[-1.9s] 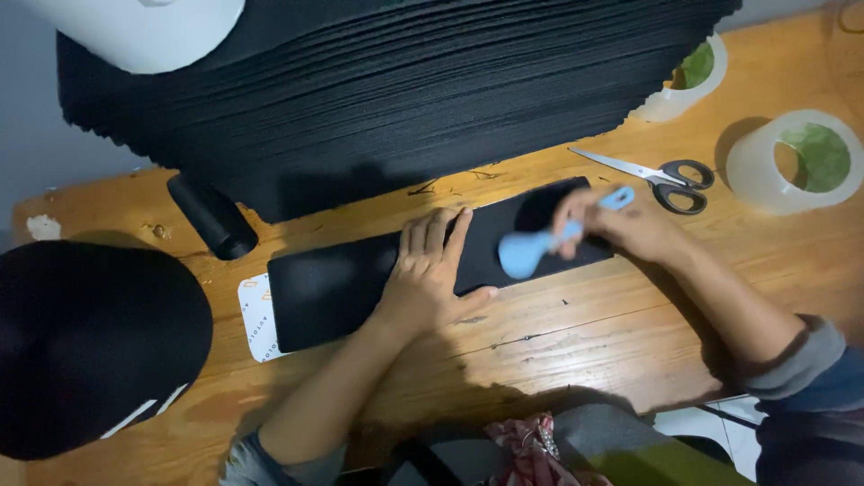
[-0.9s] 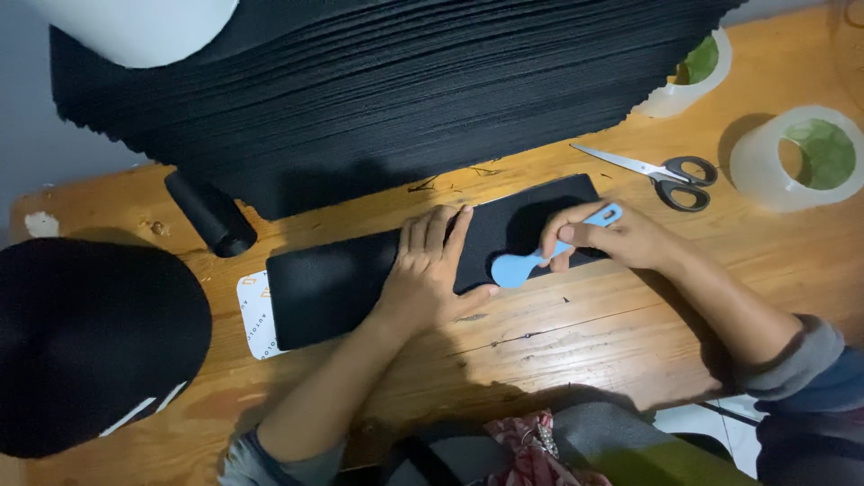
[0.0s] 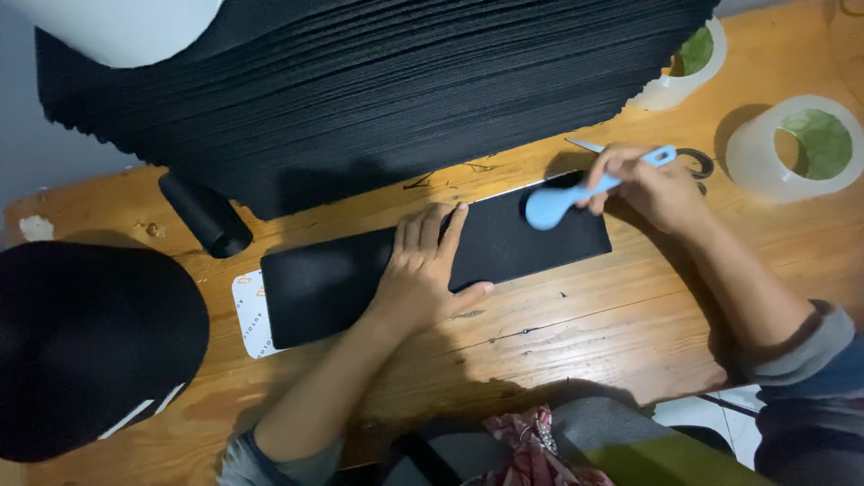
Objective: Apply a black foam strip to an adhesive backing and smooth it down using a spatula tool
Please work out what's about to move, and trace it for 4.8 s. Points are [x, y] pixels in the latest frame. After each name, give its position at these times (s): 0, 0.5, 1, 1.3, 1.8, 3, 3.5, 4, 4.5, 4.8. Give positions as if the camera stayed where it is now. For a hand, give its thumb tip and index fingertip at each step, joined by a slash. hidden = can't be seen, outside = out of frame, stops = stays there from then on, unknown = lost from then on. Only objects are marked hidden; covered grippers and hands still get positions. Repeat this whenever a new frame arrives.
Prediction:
light blue spatula tool: [591, 189] [612, 179] [564, 220] [578, 200] [591, 198] [609, 192] [604, 200] [603, 183] [595, 220] [591, 167]
black foam strip on white backing: [432, 261] [430, 263] [408, 280] [401, 272] stops
left hand: [489, 284]/[465, 203] [486, 292]/[463, 210] [501, 311]/[490, 215] [494, 291]/[479, 201] [497, 289]/[474, 200] stops
right hand: [610, 165]/[585, 182] [629, 153]/[610, 177] [578, 195]/[559, 211] [594, 179]/[571, 191] [608, 178]/[590, 192] [628, 170]/[612, 189] [618, 174]/[604, 196] [623, 159]/[607, 178] [607, 193]/[598, 211] [615, 140]/[594, 161]

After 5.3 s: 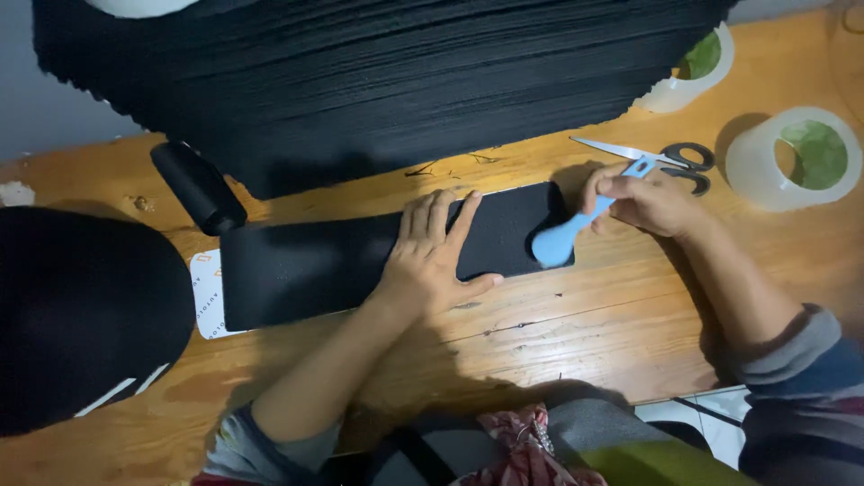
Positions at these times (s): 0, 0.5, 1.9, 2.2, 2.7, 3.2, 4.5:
light blue spatula tool: [589, 215] [584, 171] [577, 180] [577, 173] [581, 231] [577, 206] [567, 172]
right hand: [602, 190]/[583, 209] [611, 150]/[584, 147] [602, 158]/[574, 160] [603, 161]/[575, 163] [594, 207]/[576, 224] [595, 180]/[573, 198] [587, 156]/[561, 165]

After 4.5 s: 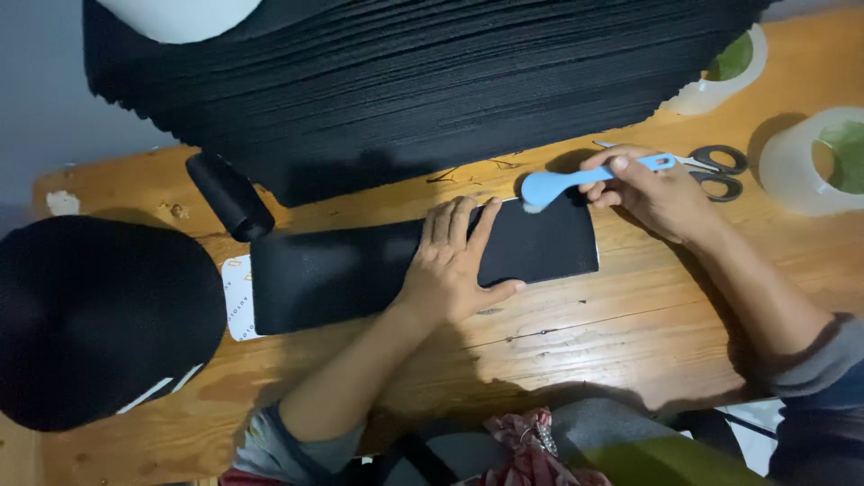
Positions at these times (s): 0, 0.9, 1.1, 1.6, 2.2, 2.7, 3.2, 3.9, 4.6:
light blue spatula tool: [590, 177] [591, 214] [594, 227] [592, 238] [589, 237] [581, 237] [591, 191] [582, 235] [603, 229]
right hand: [610, 160]/[583, 169] [615, 191]/[586, 193] [615, 203]/[590, 209] [610, 203]/[588, 209] [605, 207]/[583, 212] [600, 209]/[578, 217] [613, 172]/[589, 176] [599, 201]/[579, 213] [621, 197]/[598, 205]

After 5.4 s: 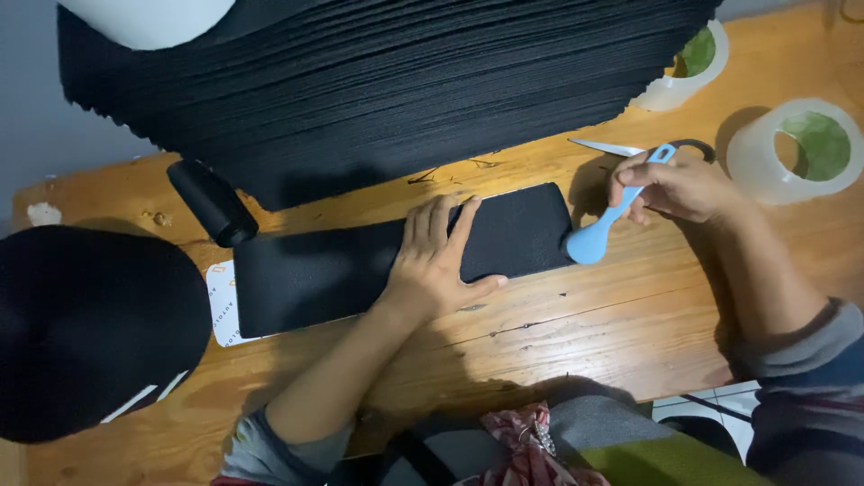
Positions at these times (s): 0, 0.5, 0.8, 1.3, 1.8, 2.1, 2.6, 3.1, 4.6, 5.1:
light blue spatula tool: [614, 211] [600, 211] [576, 180] [556, 209] [560, 221] [552, 176] [550, 176] [558, 231] [552, 224] [549, 205]
black foam strip on white backing: [404, 262] [405, 262] [407, 264] [411, 266] [437, 257] [435, 259] [434, 263] [430, 262] [448, 253] [448, 253]
left hand: [503, 280]/[474, 201] [504, 281]/[475, 200] [499, 276]/[477, 199] [503, 280]/[479, 199] [527, 275]/[495, 182] [538, 284]/[498, 174] [480, 300]/[445, 204] [474, 286]/[450, 208] [493, 274]/[471, 204] [481, 278]/[464, 205]
right hand: [622, 177]/[614, 200] [610, 175]/[602, 196] [597, 157]/[577, 171] [572, 185]/[556, 196] [567, 186]/[555, 199] [562, 161]/[546, 169] [567, 158]/[548, 165] [565, 201]/[551, 215] [562, 199]/[547, 211] [564, 180]/[542, 190]

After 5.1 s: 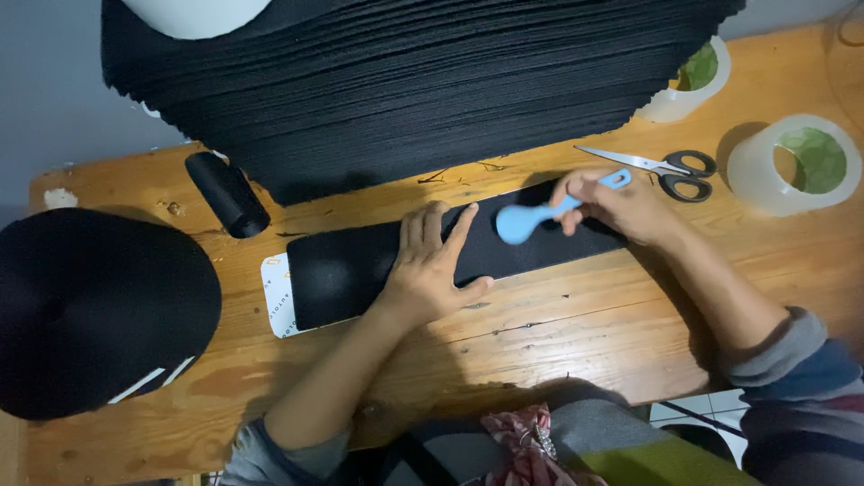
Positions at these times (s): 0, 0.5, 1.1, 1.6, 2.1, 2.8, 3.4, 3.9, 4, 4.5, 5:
light blue spatula tool: [555, 209] [556, 179] [557, 186] [551, 209] [550, 196] [550, 196] [552, 195] stops
left hand: [487, 278]/[472, 206] [487, 277]/[469, 204] [495, 284]/[480, 208] [495, 283]/[481, 207] [496, 285]/[482, 209] [495, 285]/[483, 210] [475, 289]/[471, 212] [485, 289]/[478, 212] [486, 289]/[481, 212] [444, 318]/[422, 220] [424, 314]/[409, 227]
right hand: [570, 186]/[548, 195] [574, 162]/[551, 170] [573, 171]/[552, 179] [565, 190]/[547, 201] [570, 178]/[549, 190] [569, 177]/[547, 191] [574, 176]/[550, 185] [574, 179]/[553, 187] [573, 181]/[553, 189] [573, 175]/[558, 187] [574, 175]/[559, 186]

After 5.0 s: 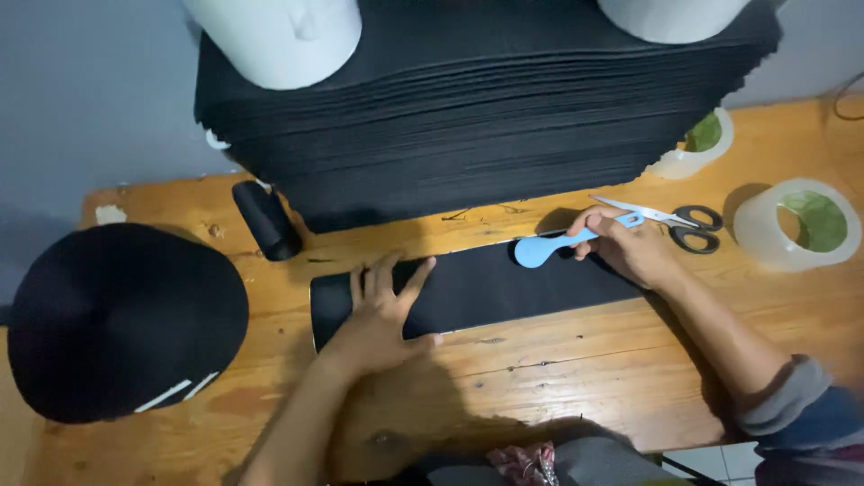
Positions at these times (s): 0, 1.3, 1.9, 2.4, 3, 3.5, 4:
left hand: [439, 343]/[430, 258] [471, 325]/[470, 258] stops

